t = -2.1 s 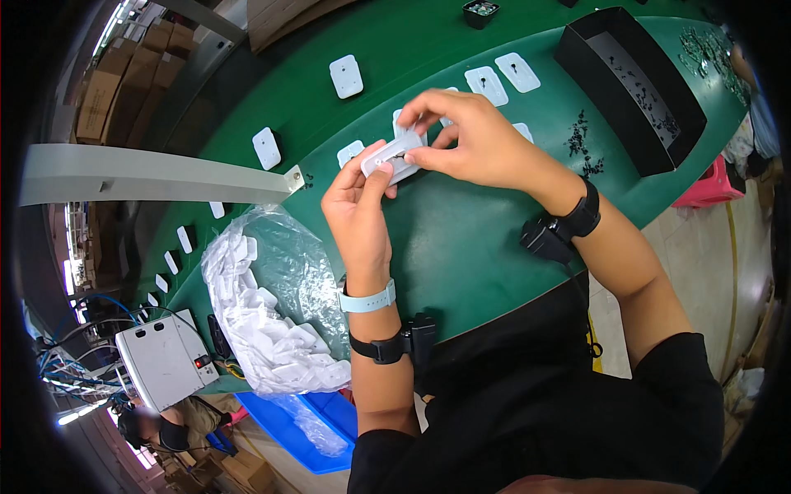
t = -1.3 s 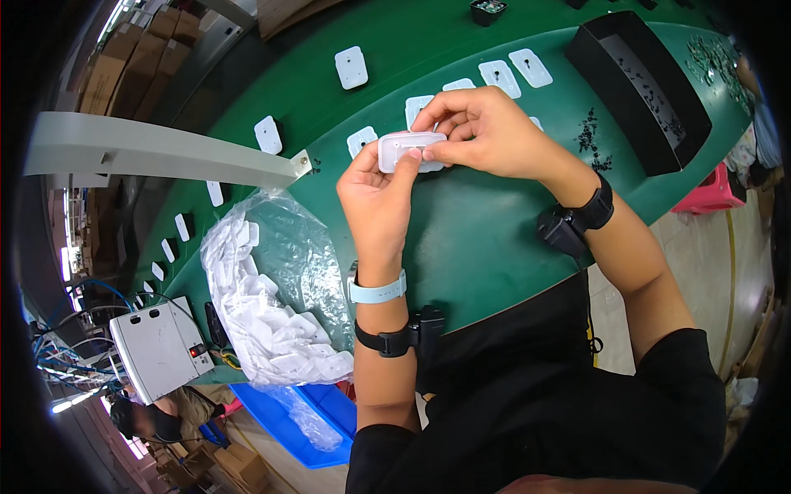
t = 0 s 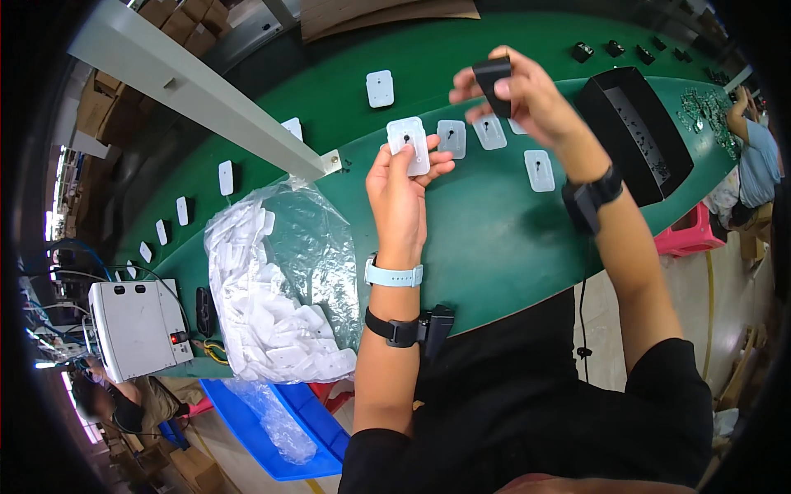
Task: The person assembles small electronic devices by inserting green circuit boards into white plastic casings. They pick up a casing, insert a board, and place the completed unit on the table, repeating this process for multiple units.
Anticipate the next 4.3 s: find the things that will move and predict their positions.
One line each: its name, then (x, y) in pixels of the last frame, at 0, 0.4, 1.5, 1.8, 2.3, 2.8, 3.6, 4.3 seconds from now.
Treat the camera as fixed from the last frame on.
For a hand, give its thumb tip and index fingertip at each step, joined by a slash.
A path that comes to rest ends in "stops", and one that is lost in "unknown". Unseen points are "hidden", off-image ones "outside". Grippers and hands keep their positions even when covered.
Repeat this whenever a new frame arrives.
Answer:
white plastic cover: (408, 144) (428, 141) (459, 145) (456, 148) (454, 145) (417, 81) (411, 84) (411, 84)
black casing with circuit board: (493, 84) (486, 124) (459, 144) (457, 148) (463, 131) hidden hidden hidden
left hand: (406, 145)/(419, 132) (408, 146)/(427, 128) (457, 162)/(438, 131) (460, 167)/(437, 134) (462, 164)/(437, 131) (431, 134)/(412, 123) (367, 159)/(361, 152) (289, 302)/(299, 280)
right hand: (493, 80)/(486, 71) (496, 101)/(462, 94) (463, 140)/(460, 123) (462, 149)/(460, 130) (456, 156)/(451, 123) (436, 77)/(421, 61) (520, 188)/(512, 185) (557, 259)/(556, 255)

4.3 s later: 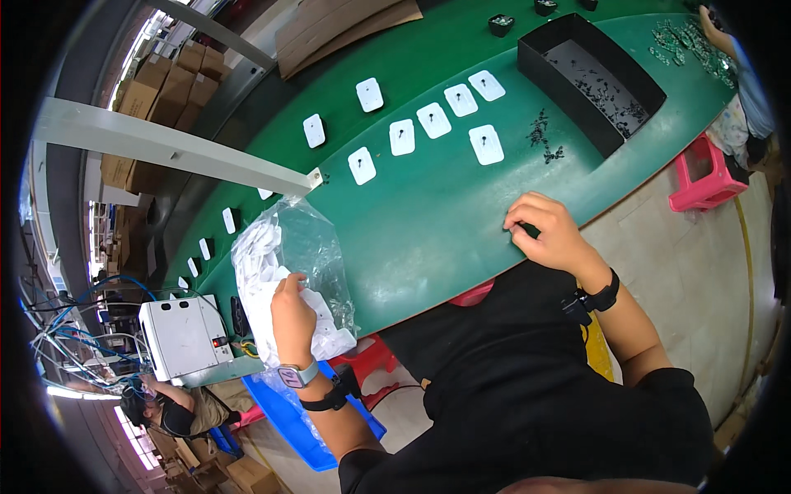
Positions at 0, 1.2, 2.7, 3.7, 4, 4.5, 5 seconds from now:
white plastic cover: hidden (325, 325) (392, 141) (397, 144) (400, 144) (400, 153) (375, 141)
black casing with circuit board: (501, 23) (501, 23) (501, 23) (501, 23) (501, 23) (501, 23) (467, 55)
left hand: (296, 298)/(302, 280) (333, 328)/(324, 322) (399, 145)/(380, 133) (404, 151)/(398, 134) (401, 152)/(401, 137) (403, 152)/(403, 146) (373, 141)/(378, 134)
right hand: (519, 228)/(514, 224) (517, 217)/(515, 213) (492, 108)/(486, 94) (414, 141)/(408, 122) (415, 138)/(410, 112) (410, 149)/(409, 128) (449, 47)/(455, 37)

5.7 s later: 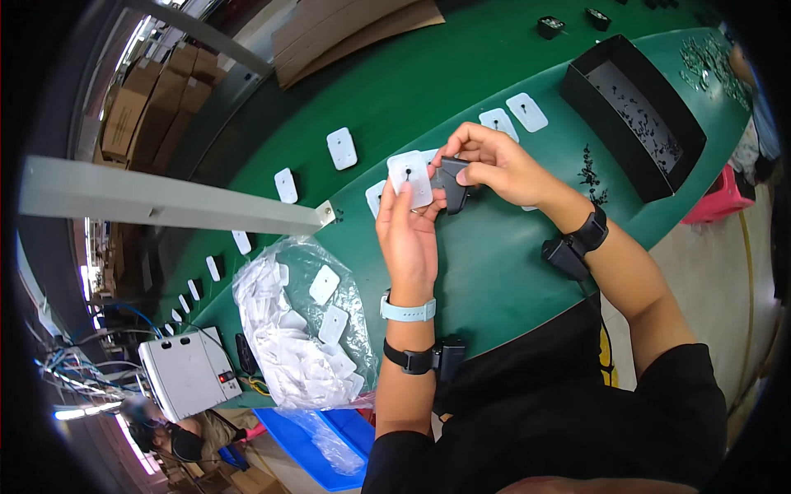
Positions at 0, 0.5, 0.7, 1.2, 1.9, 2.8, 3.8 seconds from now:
white plastic cover: (409, 178) (429, 175) (438, 176) (440, 182) (452, 178) (418, 100) (382, 120)
black casing with circuit board: (452, 183) (468, 168) (465, 171) (460, 176) (439, 153) (427, 93) hidden
white plastic cover: (324, 284) (324, 284) (324, 284) (324, 284) (324, 284) (324, 284) (360, 268)
left hand: (404, 186)/(412, 163) (419, 186)/(419, 159) (435, 191)/(429, 164) (446, 200)/(439, 174) (443, 193)/(422, 173) (392, 223)/(384, 209) (369, 278)/(347, 270)
right hand: (462, 175)/(452, 157) (471, 169)/(459, 146) (470, 177)/(458, 153) (469, 184)/(456, 164) (461, 188)/(453, 155) (425, 102)/(417, 79) (595, 168)/(594, 165)

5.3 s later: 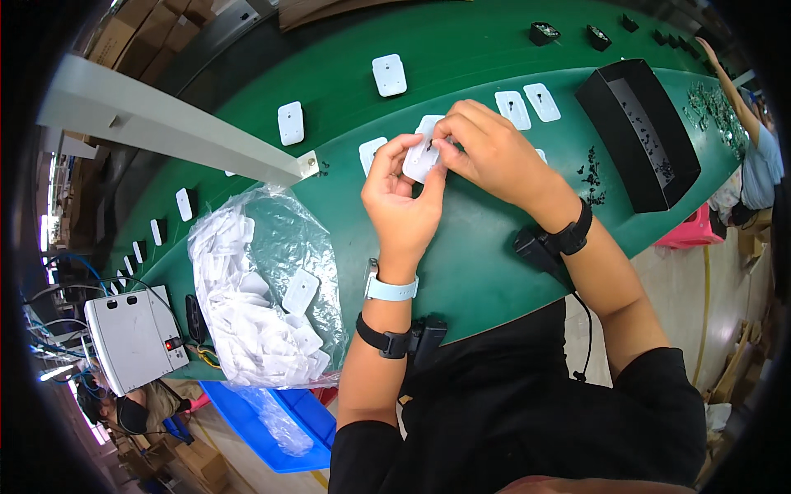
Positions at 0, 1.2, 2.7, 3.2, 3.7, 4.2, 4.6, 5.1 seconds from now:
white plastic cover: (423, 151) (413, 146) (433, 148) (438, 154) (438, 154) (441, 149) (443, 149) (423, 70)
black casing with circuit board: (543, 33) hidden (461, 135) (458, 144) (456, 150) (458, 129) (435, 126) (437, 56)
left hand: (440, 164)/(417, 133) (409, 148)/(410, 140) (421, 152)/(412, 122) (434, 157)/(426, 127) (440, 167)/(425, 135) (444, 162)/(427, 133) (436, 151)/(424, 132) (351, 238)/(349, 227)
right hand: (443, 147)/(450, 138) (527, 32)/(517, 13) (457, 140)/(449, 111) (456, 149)/(450, 120) (456, 162)/(450, 132) (447, 158)/(438, 112) (452, 151)/(438, 113) (437, 67)/(435, 47)

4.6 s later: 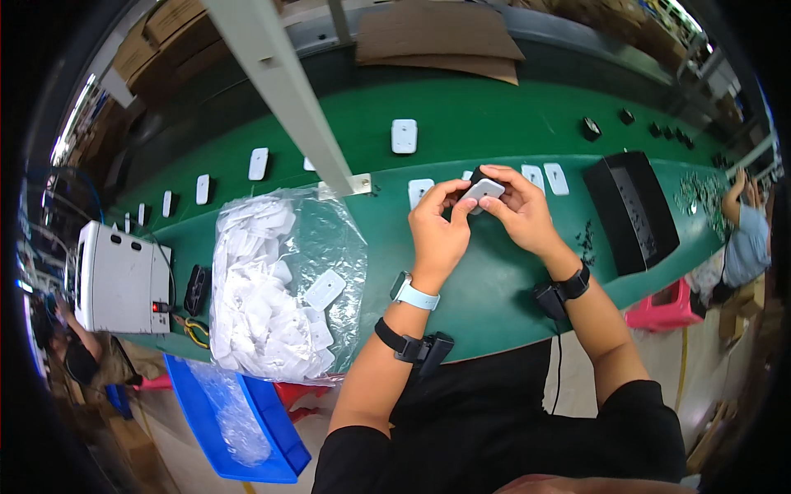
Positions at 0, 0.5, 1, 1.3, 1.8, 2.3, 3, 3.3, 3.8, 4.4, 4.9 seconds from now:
white plastic cover: (482, 194) (472, 132) (407, 136) stops
black casing with circuit board: (480, 175) (485, 124) hidden hidden hidden hidden hidden hidden hidden hidden hidden
white plastic cover: (324, 289) (324, 289) (346, 271) (474, 202) (473, 203) (467, 195) (473, 195) (472, 200) (468, 198) (435, 183) (463, 195)
black casing with circuit board: (591, 128) (591, 128) (591, 128) (591, 128) (591, 128) (591, 128) (591, 128) (591, 128) (591, 128) (509, 144) (501, 202)
left hand: (470, 198)/(464, 181) (386, 252)/(388, 241) (347, 276)/(342, 260) (480, 195)/(468, 166) (483, 204)/(468, 179) (479, 200)/(460, 170) (477, 206)/(465, 180) (467, 202)/(461, 186) (464, 198)/(463, 189) (433, 186)/(440, 174) (444, 190)/(464, 182)
right hand: (484, 199)/(480, 168) (479, 133)/(481, 116) (604, 220)/(601, 215) (586, 233)/(585, 230) (580, 230)/(582, 228) (486, 194)/(490, 190) (484, 196)/(489, 185) (482, 201)/(478, 186) (488, 177)/(488, 159) (515, 136)/(504, 138) (498, 197)/(492, 181)

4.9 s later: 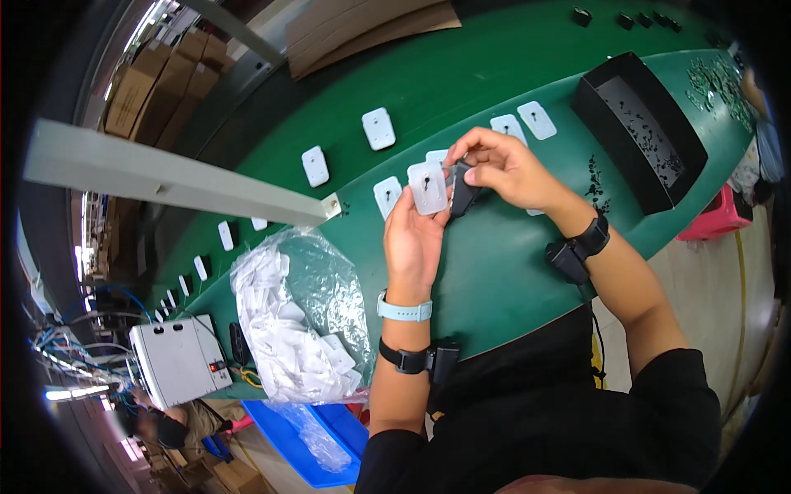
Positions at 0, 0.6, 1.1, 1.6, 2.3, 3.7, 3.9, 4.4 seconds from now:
white plastic cover: (428, 188) (447, 181) (445, 187) (445, 186) (433, 185) (432, 95) (436, 93) (410, 114)
black casing with circuit board: (462, 189) (465, 185) (464, 189) (464, 182) (451, 171) (446, 83) (448, 79) hidden
left hand: (408, 188)/(429, 169) (443, 198)/(444, 175) (450, 205)/(443, 179) (457, 205)/(442, 181) (441, 201)/(421, 184) (413, 191)/(384, 180) (416, 196)/(384, 187) (410, 198)/(380, 189)
right hand: (467, 176)/(455, 160) (468, 181)/(456, 160) (465, 193)/(454, 170) (464, 202)/(459, 172) (455, 196)/(443, 164) (438, 97)/(429, 77) (443, 84)/(439, 63) (544, 154)/(538, 149)

